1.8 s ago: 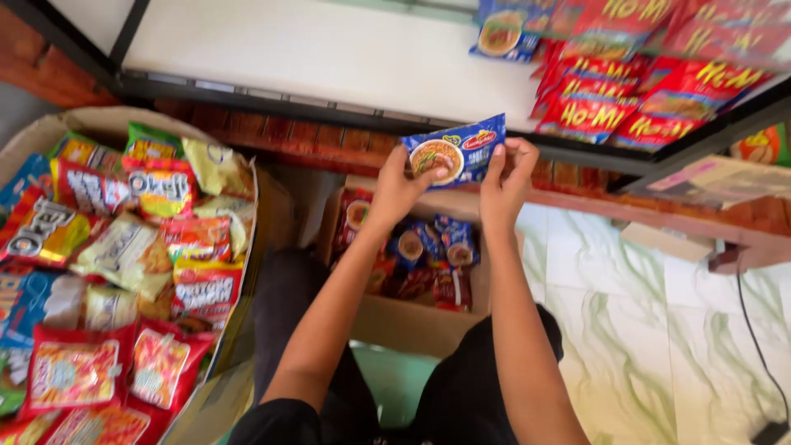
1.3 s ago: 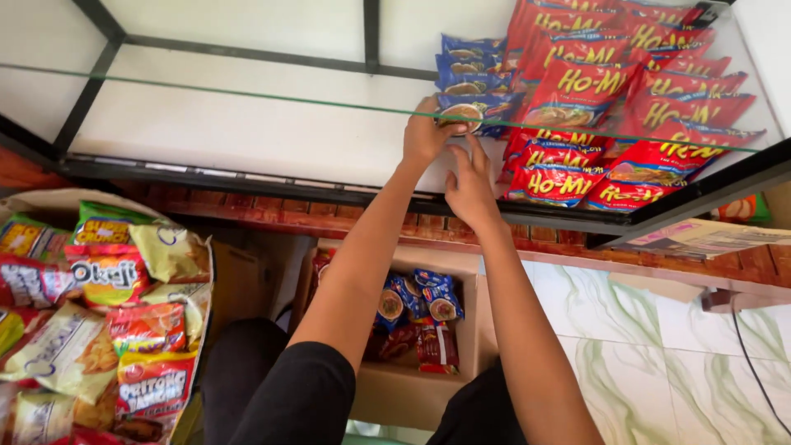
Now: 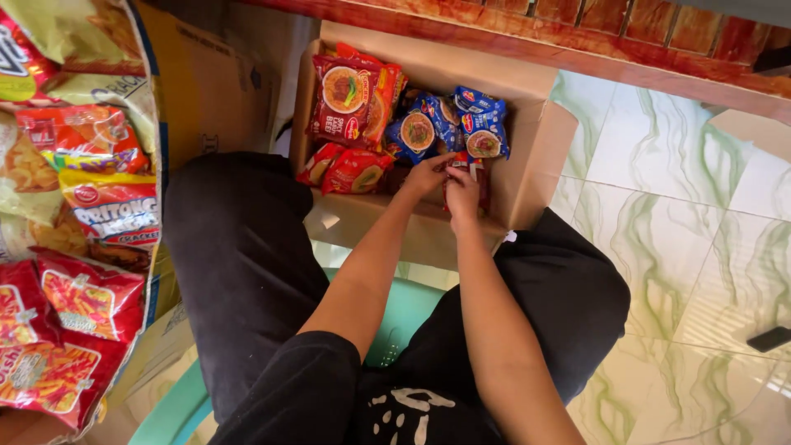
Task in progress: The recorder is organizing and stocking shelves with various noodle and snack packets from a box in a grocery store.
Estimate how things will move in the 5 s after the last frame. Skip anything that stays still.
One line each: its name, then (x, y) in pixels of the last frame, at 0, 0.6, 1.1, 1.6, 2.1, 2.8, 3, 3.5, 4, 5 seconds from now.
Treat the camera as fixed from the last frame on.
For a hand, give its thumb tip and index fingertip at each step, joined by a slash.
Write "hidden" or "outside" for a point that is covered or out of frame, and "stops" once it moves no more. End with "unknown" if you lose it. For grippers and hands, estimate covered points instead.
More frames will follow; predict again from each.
blue instant noodle packet: (483, 133) (478, 129) outside outside outside hidden hidden hidden hidden hidden
blue instant noodle packet: hidden hidden (501, 142) (501, 142) (501, 142) (501, 142) (501, 142) (477, 131) (536, 162) (512, 134)
left hand: (448, 172)/(453, 153) (459, 164)/(464, 160) (471, 6)/outside outside outside (413, 169)/(412, 156) (415, 169)/(413, 156) (407, 148)/(417, 150) (467, 121)/(466, 97) (435, 83)/(426, 101)
right hand: (453, 180)/(448, 167) (497, 130)/(435, 133) (516, 62)/(530, 12) outside outside (451, 152)/(441, 144) (432, 168)/(431, 144) (487, 145)/(484, 137) (550, 147)/(553, 137) (563, 112)/(560, 121)

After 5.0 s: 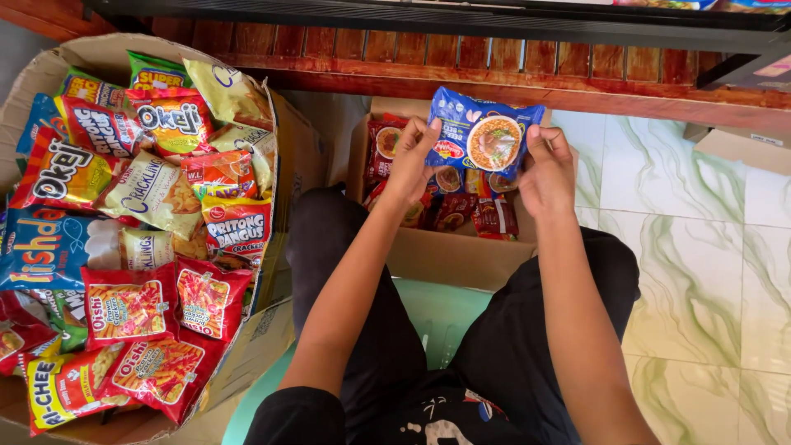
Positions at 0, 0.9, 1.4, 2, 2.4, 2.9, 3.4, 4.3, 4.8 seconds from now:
blue instant noodle packet: (482, 136) outside outside outside outside outside hidden hidden hidden
blue instant noodle packet: (499, 180) (499, 180) (499, 180) (499, 180) (499, 180) (499, 180) (499, 180) (509, 114) (499, 102)
left hand: (434, 120)/(430, 135) outside outside outside outside (535, 40)/(520, 24) (460, 196)/(452, 191) (460, 141)/(464, 148) (434, 94)/(443, 98)
right hand: (534, 129)/(534, 136) outside outside outside outside (574, 91)/(581, 72) (482, 197)/(477, 189) (521, 121)/(523, 115) (522, 89)/(519, 90)

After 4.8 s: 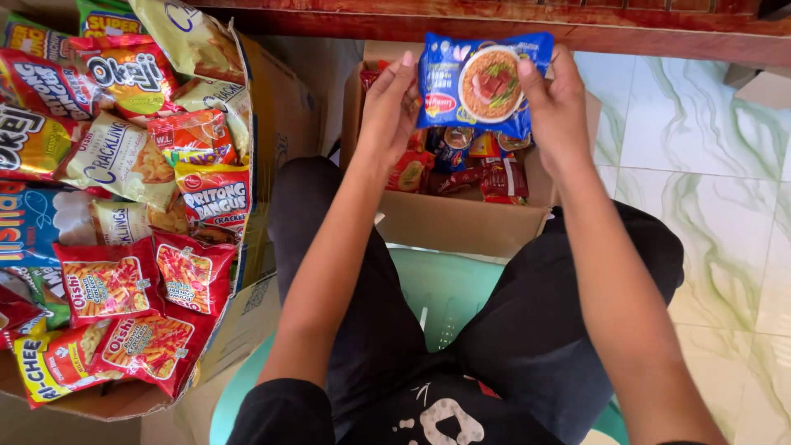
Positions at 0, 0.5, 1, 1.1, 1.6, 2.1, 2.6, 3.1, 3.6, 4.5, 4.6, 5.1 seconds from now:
blue instant noodle packet: (484, 84) (469, 97) (475, 124) (484, 66) outside outside stops
blue instant noodle packet: hidden hidden hidden (503, 131) (503, 131) (503, 131) (520, 137) (505, 152) (502, 103) (503, 105) (506, 105) outside
left hand: (413, 66)/(426, 70) (419, 59)/(430, 50) (481, 124)/(485, 103) (479, 101)/(456, 45) outside unknown
right hand: (519, 61)/(515, 62) (535, 73)/(525, 85) (467, 129)/(468, 92) (500, 91)/(503, 66) outside (597, 27)/outside (525, 141)/(546, 122) (499, 157)/(515, 149) (538, 108)/(529, 110) (563, 98)/(552, 102) (563, 92)/(554, 95) outside

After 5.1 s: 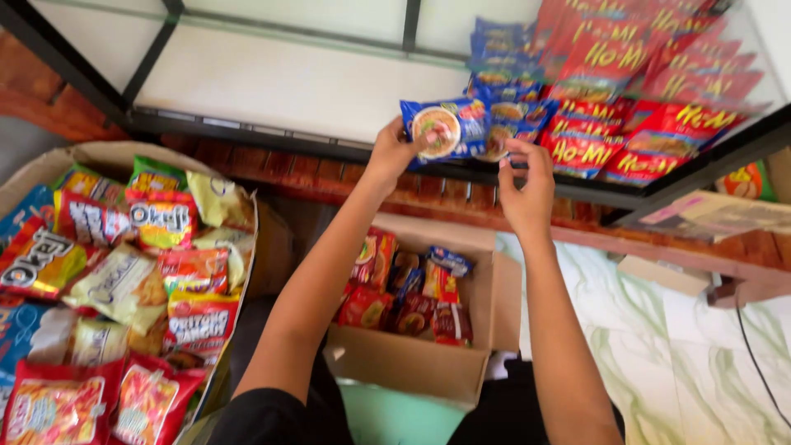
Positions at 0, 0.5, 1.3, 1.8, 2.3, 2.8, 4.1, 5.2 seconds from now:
blue instant noodle packet: (445, 130) outside (521, 13) stops
blue instant noodle packet: (409, 282) (409, 282) (409, 282) (417, 292) (421, 298) (427, 280) (520, 161) (511, 147)
left hand: (436, 139)/(429, 123) (492, 16)/outside (474, 83)/(463, 57) (419, 278)/(422, 274) (416, 324)/(420, 318) (407, 296)/(410, 298) (478, 171)/(473, 134) (493, 166)/(495, 116)
right hand: (503, 160)/(509, 144) (510, 90)/(505, 56) (518, 120)/(509, 80) (451, 289)/(440, 281) (421, 315)/(414, 296) (448, 301)/(443, 290) (540, 175)/(547, 140) (528, 151)/(534, 116)

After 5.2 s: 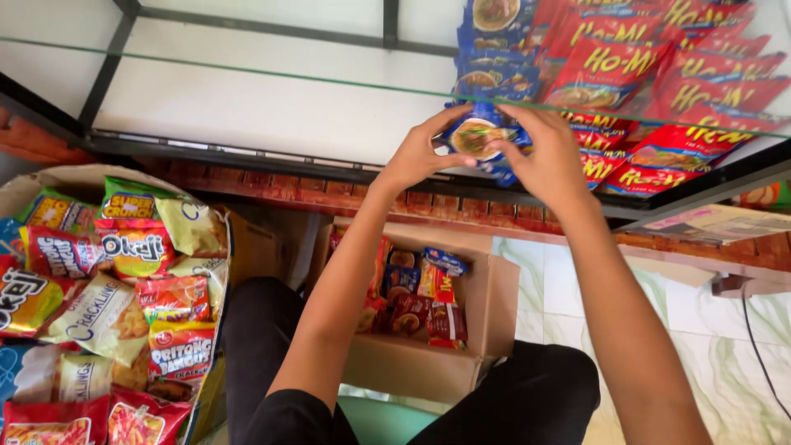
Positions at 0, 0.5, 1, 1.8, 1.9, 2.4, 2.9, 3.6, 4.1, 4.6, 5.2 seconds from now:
blue instant noodle packet: (482, 138) (469, 21) (512, 17) hidden hidden hidden hidden hidden hidden hidden hidden
blue instant noodle packet: (402, 276) (402, 276) (402, 276) (402, 276) (402, 276) (402, 276) (402, 276) (411, 260) (411, 256) (391, 270) (386, 283)
left hand: (468, 155)/(470, 102) (461, 39)/(433, 16) (497, 50)/(467, 3) (408, 294)/(411, 285) (400, 316)/(406, 305) (412, 339)/(413, 326) (414, 337)/(422, 292) (413, 314)/(406, 296) (422, 265)/(421, 259) (399, 249)/(399, 243) (409, 251)/(411, 254)
right hand: (501, 141)/(507, 104) (506, 111)/(504, 68) (498, 106)/(493, 61) (427, 285)/(417, 278) (424, 303)/(414, 297) (435, 334)/(425, 327) (433, 298)/(429, 281) (437, 288)/(429, 280) (476, 270)/(472, 262) (472, 265)/(477, 252) (482, 259)/(467, 253)

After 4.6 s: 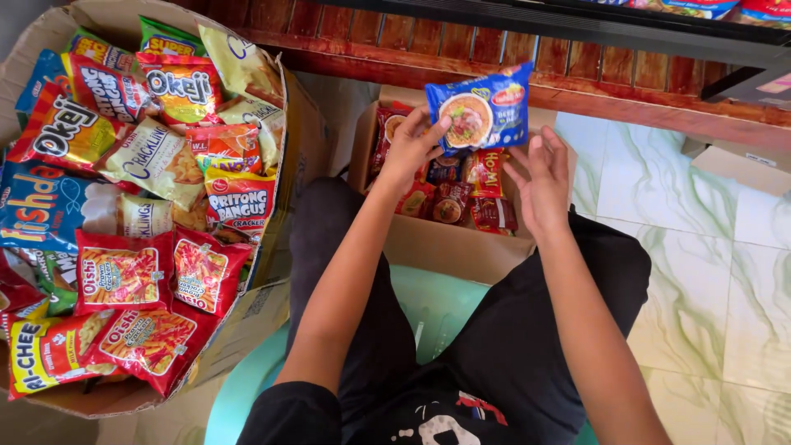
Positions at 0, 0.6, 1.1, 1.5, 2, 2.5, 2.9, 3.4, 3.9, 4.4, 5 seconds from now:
blue instant noodle packet: (480, 114) (482, 128) (485, 110) (485, 107) (540, 69) outside outside outside hidden hidden hidden
blue instant noodle packet: (506, 132) (506, 132) (506, 132) (506, 132) (506, 132) (506, 132) (506, 132) (506, 132) (506, 132) (506, 132) (460, 130)
left hand: (449, 121)/(447, 115) (463, 122)/(464, 127) (460, 117)/(444, 122) (460, 117)/(456, 123) (480, 78)/(479, 66) outside outside outside (500, 80)/(496, 62) (469, 194)/(471, 188) (470, 157)/(470, 151)
right hand: (538, 144)/(545, 129) (553, 136)/(533, 130) (555, 132)/(550, 142) (565, 131)/(560, 139) (584, 67)/(580, 74) outside outside outside (546, 81)/(537, 52) (474, 191)/(465, 181) (481, 160)/(480, 151)

